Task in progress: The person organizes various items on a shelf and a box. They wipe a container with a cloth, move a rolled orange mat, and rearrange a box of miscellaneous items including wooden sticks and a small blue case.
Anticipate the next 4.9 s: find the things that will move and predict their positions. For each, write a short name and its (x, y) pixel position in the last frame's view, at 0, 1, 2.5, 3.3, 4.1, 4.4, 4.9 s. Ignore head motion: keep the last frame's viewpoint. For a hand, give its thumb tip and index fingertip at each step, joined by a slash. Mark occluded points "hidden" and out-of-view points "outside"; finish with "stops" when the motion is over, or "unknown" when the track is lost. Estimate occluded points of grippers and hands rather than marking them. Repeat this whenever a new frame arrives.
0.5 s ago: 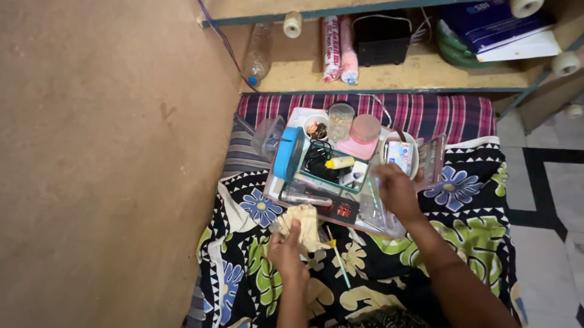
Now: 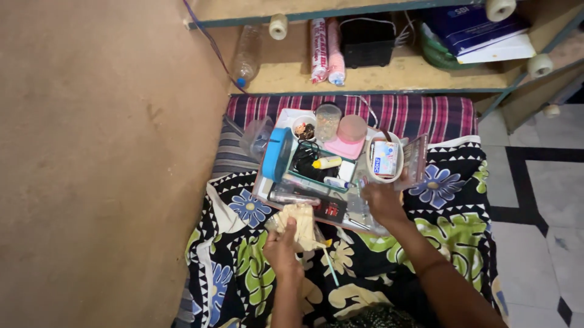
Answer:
packet of wooden sticks: (297, 225) (269, 257) stops
clear hinged plastic container: (256, 138) (256, 138) (216, 214) (193, 255) (305, 207) (337, 193) (329, 179)
small bluish plastic pouch: hidden (324, 158) (239, 194) (240, 210) (283, 196) (314, 199) (309, 192)
left hand: (291, 220)/(286, 219) (266, 251)/(247, 250) (194, 236)/(191, 227) (173, 285)/(177, 275) (285, 216)/(265, 200) (297, 206)/(291, 193) (307, 208)/(290, 191)
right hand: (367, 201)/(360, 194) (326, 160)/(328, 158) (246, 191)/(245, 185) (253, 214)/(242, 196) (295, 179)/(287, 171) (394, 194)/(391, 187) (409, 198)/(406, 192)

